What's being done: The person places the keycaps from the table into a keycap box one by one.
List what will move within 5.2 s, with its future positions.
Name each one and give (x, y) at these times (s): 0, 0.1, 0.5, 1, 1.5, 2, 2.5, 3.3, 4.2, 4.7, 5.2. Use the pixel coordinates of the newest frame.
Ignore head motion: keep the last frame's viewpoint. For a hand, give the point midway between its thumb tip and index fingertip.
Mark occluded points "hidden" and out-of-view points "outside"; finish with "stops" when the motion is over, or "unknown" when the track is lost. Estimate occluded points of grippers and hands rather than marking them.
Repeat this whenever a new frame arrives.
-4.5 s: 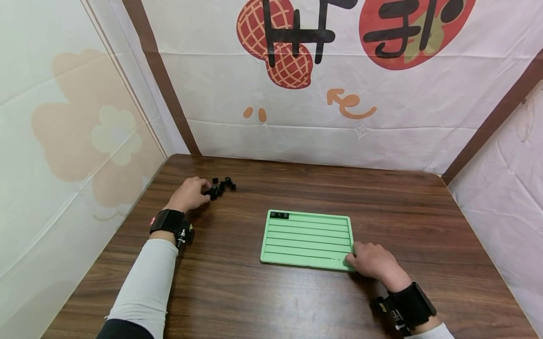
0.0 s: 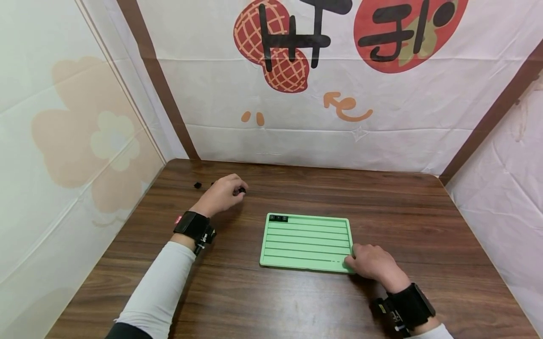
small black keycap: (241, 190) (245, 191) (271, 202) (289, 212) (290, 214) (291, 216) stops
left hand: (235, 192) (239, 193) (265, 205) (282, 215) (283, 219) (283, 221) (284, 222) (283, 222) (265, 208) (247, 200) (228, 197)

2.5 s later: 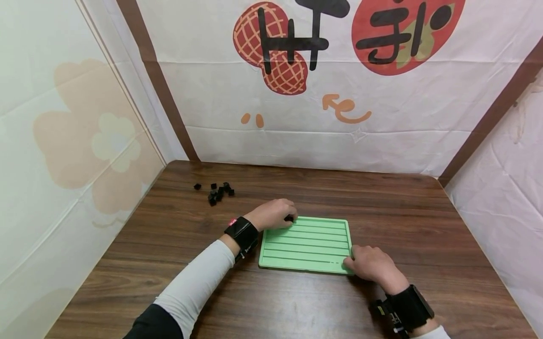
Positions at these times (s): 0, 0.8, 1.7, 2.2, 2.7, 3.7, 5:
left hand: (283, 223) (282, 223) (264, 209) (247, 201) (227, 198) (213, 201) (208, 203)

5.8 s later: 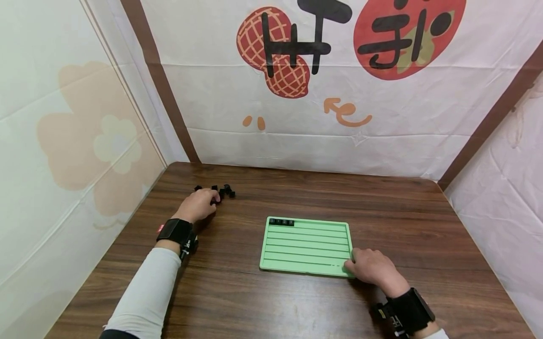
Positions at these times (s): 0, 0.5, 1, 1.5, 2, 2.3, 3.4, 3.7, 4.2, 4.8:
small black keycap: (214, 201) (214, 199) (217, 197) (218, 197) (220, 197) (222, 197) (238, 197) (245, 197) (260, 201) (278, 201)
left hand: (206, 203) (207, 201) (213, 199) (214, 199) (216, 199) (217, 199) (232, 199) (239, 200) (254, 204) (272, 204)

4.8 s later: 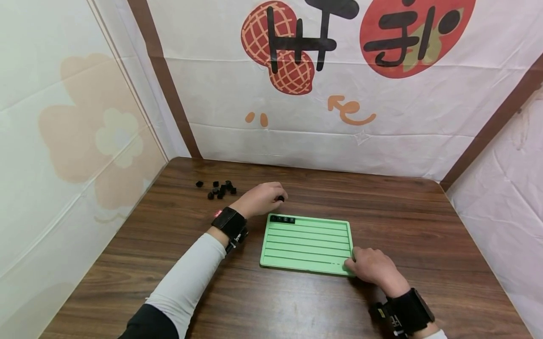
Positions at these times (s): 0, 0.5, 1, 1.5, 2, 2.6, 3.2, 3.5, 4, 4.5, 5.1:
small black keycap: (280, 199) (293, 205) (298, 213) (298, 217) (298, 218) stops
left hand: (274, 202) (286, 207) (290, 216) (291, 222) (290, 223) (290, 225) (289, 223) (283, 219) (270, 211) (251, 203) (226, 201)

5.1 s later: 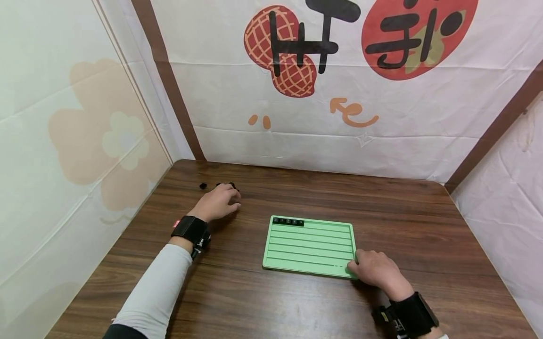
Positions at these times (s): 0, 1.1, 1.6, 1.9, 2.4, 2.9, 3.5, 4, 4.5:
small black keycap: (214, 198) (214, 198) (214, 198) (214, 197) (213, 196) (213, 195) (218, 191) (226, 190) (236, 188)
left hand: (229, 202) (208, 200) (207, 200) (206, 200) (205, 200) (204, 197) (213, 192) (220, 192) (231, 192)

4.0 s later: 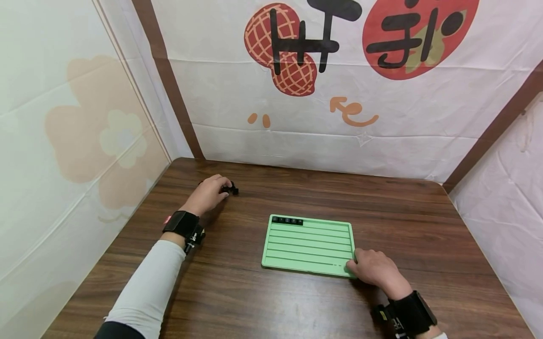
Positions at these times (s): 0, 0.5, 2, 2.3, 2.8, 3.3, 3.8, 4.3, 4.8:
small black keycap: (225, 189) (235, 187) (258, 198) (263, 200) (274, 202) (292, 210) (302, 215) (306, 219) (306, 221)
left hand: (219, 191) (230, 191) (252, 202) (257, 204) (268, 205) (284, 214) (295, 219) (298, 223) (298, 225)

